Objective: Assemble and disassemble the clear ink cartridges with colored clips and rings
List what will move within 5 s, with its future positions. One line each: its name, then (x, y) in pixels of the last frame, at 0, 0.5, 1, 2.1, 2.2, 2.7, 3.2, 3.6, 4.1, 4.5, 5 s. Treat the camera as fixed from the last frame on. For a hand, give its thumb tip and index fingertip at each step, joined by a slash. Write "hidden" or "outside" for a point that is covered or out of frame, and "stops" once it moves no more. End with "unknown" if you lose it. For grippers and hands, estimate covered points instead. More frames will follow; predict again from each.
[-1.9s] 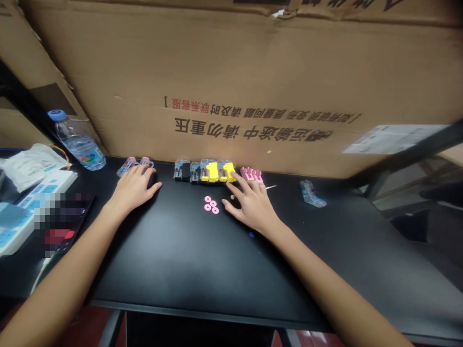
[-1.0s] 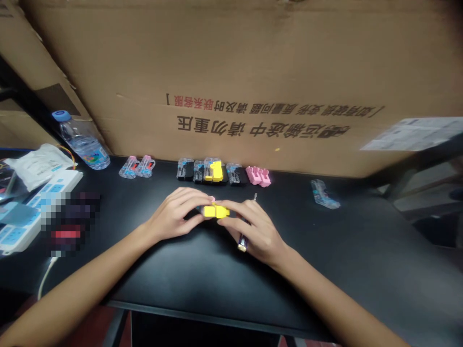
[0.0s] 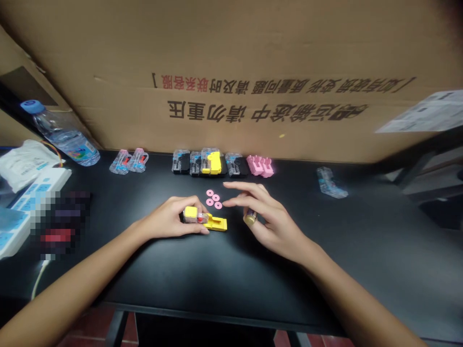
purple screwdriver: (250, 217) (252, 207) (248, 210) (248, 208) (247, 212) (245, 213) (243, 210) (244, 214) (247, 211) (248, 210) (267, 195)
clear cartridge with yellow cap: (193, 215) (193, 215) (194, 214) (193, 212) (193, 212) (192, 210) (192, 210) (192, 210) (193, 210) (193, 210) (184, 199)
yellow clip: (216, 224) (215, 221) (215, 221) (213, 220) (212, 219) (211, 217) (210, 217) (209, 216) (213, 217) (212, 216) (203, 195)
left hand: (209, 234)/(201, 219) (208, 231)/(209, 214) (208, 230)/(211, 215) (207, 227)/(209, 211) (206, 226)/(208, 210) (206, 223)/(208, 209) (207, 225)/(208, 208) (206, 224)/(208, 209) (206, 224)/(210, 209) (205, 225)/(211, 205) (199, 203)/(195, 194)
right hand: (244, 210)/(223, 207) (242, 200)/(229, 215) (225, 209)/(222, 212) (224, 203)/(221, 215) (222, 209)/(220, 220) (219, 212)/(219, 225) (219, 207)/(221, 224) (218, 211)/(214, 219) (221, 205)/(217, 212) (223, 203)/(217, 207) (243, 187)/(238, 194)

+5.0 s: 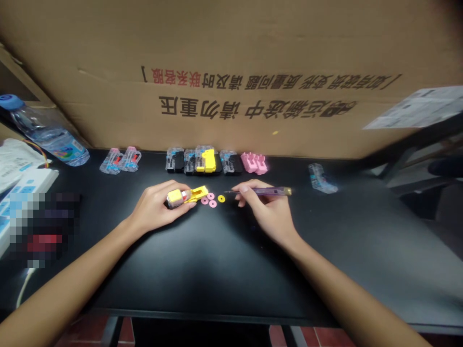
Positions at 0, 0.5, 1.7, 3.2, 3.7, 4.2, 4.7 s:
purple screwdriver: (262, 192) (249, 194) (218, 211) (222, 222) (230, 220) (292, 169) (296, 168)
clear cartridge with yellow cap: (178, 198) (180, 199) (173, 193) (193, 203) (201, 217) (149, 163) (152, 169)
yellow clip: (198, 194) (195, 189) (188, 182) (206, 216) (213, 220) (273, 167) (270, 165)
yellow ring: (221, 199) (221, 199) (200, 207) hidden hidden (200, 206) (200, 206)
left hand: (194, 202)/(190, 192) (193, 200)/(192, 186) (183, 190)/(182, 181) (197, 215)/(195, 205) (197, 219)/(205, 209) (158, 171)/(142, 143) (155, 173)/(154, 164)
right hand: (238, 184)/(233, 191) (232, 191)/(226, 198) (204, 211)/(198, 207) (213, 218)/(206, 214) (215, 214)/(216, 220) (283, 163)/(280, 169) (281, 161)/(279, 176)

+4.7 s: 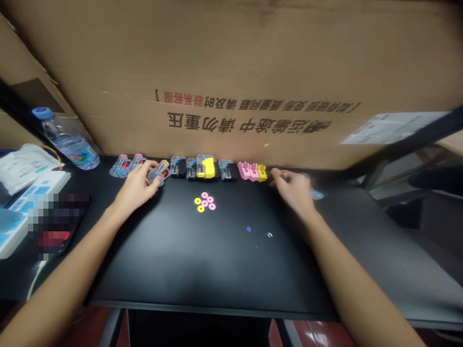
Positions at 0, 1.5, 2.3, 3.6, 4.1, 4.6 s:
purple screwdriver: (285, 176) (234, 176) (233, 217) (231, 211) (244, 208) (242, 205)
clear cartridge with yellow cap: (158, 173) (149, 166) stops
clear cartridge with yellow cap: (202, 165) (211, 155) (178, 182) (189, 201) (188, 218) (187, 215)
yellow clip: (208, 168) (223, 158) (191, 200) (204, 217) (209, 223) (208, 218)
left hand: (160, 178)/(159, 169) (169, 184)/(170, 166) (178, 183)/(185, 182) (197, 211)/(192, 204) (203, 236)/(205, 216) (202, 230)/(205, 214)
right hand: (272, 170)/(271, 184) (231, 165)/(225, 153) (227, 208)/(210, 201) (227, 205)/(212, 196) (240, 197)/(220, 207) (224, 198)/(225, 208)

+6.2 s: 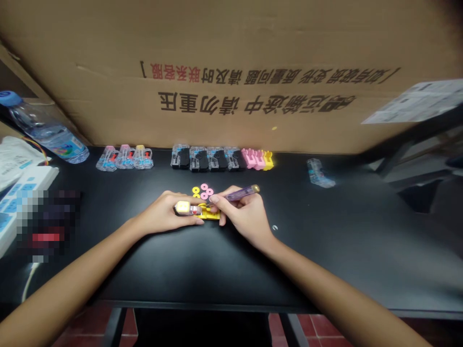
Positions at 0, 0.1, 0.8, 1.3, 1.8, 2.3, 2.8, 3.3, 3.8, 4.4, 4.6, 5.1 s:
purple screwdriver: (236, 195) (235, 195) (238, 209) (237, 205) (253, 199) (254, 200) (225, 219) (247, 208) (229, 215) (236, 214) stops
clear cartridge with yellow cap: (187, 208) (188, 210) (185, 206) (186, 207) (185, 208) (184, 207) (162, 178) (181, 180) (195, 194) (197, 197) (200, 201) (198, 201)
yellow clip: (209, 214) (210, 215) (204, 210) (205, 209) (209, 210) (208, 207) (192, 177) (204, 186) (212, 204) (209, 211) stops
yellow ring: hidden hidden hidden hidden hidden (197, 222) (199, 213) (202, 208) stops
left hand: (202, 222)/(208, 202) (203, 222)/(208, 203) (201, 219)/(204, 202) (202, 219)/(205, 201) (200, 221)/(205, 204) (200, 220)/(203, 201) (186, 183)/(173, 175) (193, 194)/(190, 176) (199, 207)/(197, 195) (198, 210)/(198, 197) stops
right hand: (208, 194)/(214, 203) (209, 192)/(216, 204) (210, 206)/(211, 219) (208, 197)/(214, 219) (221, 190)/(224, 207) (224, 191)/(225, 207) (204, 217)/(198, 220) (227, 192)/(214, 189) (211, 208)/(206, 202) (214, 205)/(211, 200) (214, 203)/(215, 209) (215, 203)/(214, 205)

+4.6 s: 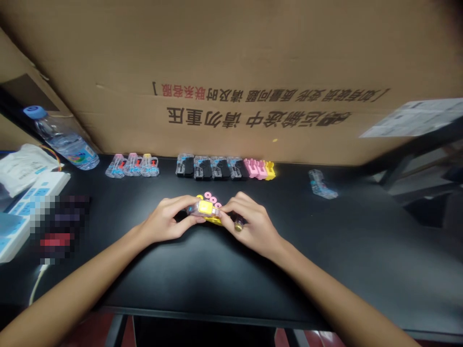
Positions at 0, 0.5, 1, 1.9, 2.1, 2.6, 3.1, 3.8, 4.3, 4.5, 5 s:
purple screwdriver: (239, 224) (238, 224) (235, 228) (253, 211) (277, 186) (303, 175) (292, 175) (226, 210) (253, 188) (249, 192) (220, 214)
clear cartridge with yellow cap: (205, 208) (203, 209) (202, 209) (189, 194) (168, 170) (166, 178) (166, 167) stops
yellow clip: (214, 219) (214, 217) (217, 214) (231, 193) (260, 172) (289, 172) (276, 172) stops
clear cartridge with black clip: (185, 167) (185, 167) (185, 167) (185, 167) (185, 167) (185, 167) (185, 167) (186, 178) (179, 204) stops
left hand: (202, 218)/(204, 205) (201, 217)/(204, 205) (199, 213)/(205, 204) (190, 202)/(190, 189) (173, 180)/(160, 158) (173, 184)/(170, 173) (165, 177)/(171, 171) (181, 194)/(187, 189) (187, 216)/(189, 200) (180, 229)/(189, 197) (184, 220)/(188, 197)
right hand: (218, 211)/(219, 217) (219, 211)/(218, 213) (216, 216)/(208, 213) (234, 198)/(230, 197) (257, 176)/(260, 175) (290, 175)/(294, 177) (281, 174)/(278, 168) (210, 217)/(202, 204) (244, 186)/(237, 182) (239, 190)/(233, 181) (207, 218)/(197, 205)

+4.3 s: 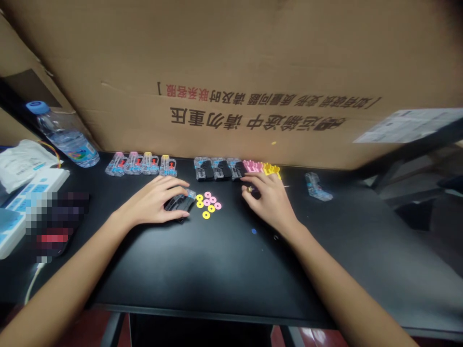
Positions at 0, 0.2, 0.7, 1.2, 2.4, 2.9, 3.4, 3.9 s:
purple screwdriver: (252, 189) (248, 192) (220, 213) (223, 209) (246, 224) (245, 223) (261, 220) (245, 216)
clear cartridge with black clip: (181, 202) (181, 204) (182, 204) (183, 204) (200, 209) (200, 219) (202, 219) (198, 216)
yellow ring: (200, 204) (200, 204) (200, 205) (207, 202) (210, 200) stops
yellow ring: (206, 215) (206, 215) (207, 214) (205, 210) (210, 205) stops
pink ring: (213, 200) (213, 200) (213, 200) hidden (222, 197) stops
pink ring: (207, 202) (207, 202) (208, 202) hidden (217, 200) stops
left hand: (188, 215)/(190, 198) (180, 227)/(190, 196) (185, 218)/(189, 196) (185, 220)/(189, 196) (191, 210)/(198, 203) (202, 233)/(205, 219) (207, 233)/(212, 217) (206, 232)/(210, 215)
right hand: (244, 187)/(237, 182) (239, 190)/(233, 181) (208, 218)/(198, 204) (210, 213)/(203, 205) (222, 216)/(221, 209) (229, 217)/(223, 212) (247, 219)/(221, 208) (218, 218)/(218, 222)

